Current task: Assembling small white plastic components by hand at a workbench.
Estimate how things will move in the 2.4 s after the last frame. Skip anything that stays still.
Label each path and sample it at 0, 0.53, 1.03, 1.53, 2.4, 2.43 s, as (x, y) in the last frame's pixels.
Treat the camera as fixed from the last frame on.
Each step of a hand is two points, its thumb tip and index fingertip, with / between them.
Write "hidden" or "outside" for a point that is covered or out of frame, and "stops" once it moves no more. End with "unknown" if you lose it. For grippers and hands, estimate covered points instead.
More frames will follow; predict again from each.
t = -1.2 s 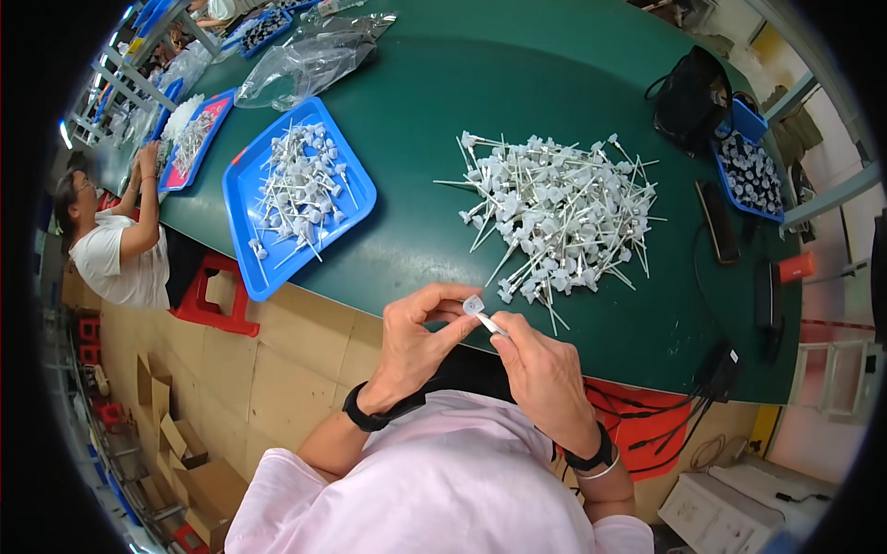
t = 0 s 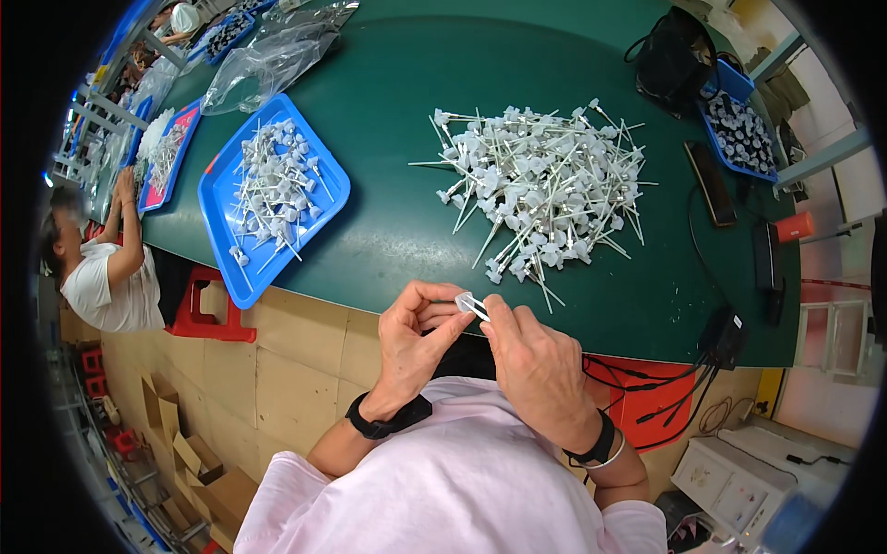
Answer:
white-tipped tweezers: (482, 312) (485, 313) (487, 311) (488, 315) (508, 314) (506, 314)
right hand: (485, 326)/(493, 305) (490, 326)/(495, 304) (492, 326)/(497, 306) (493, 325)/(497, 317) (514, 327)/(515, 315) (512, 328)/(514, 316)

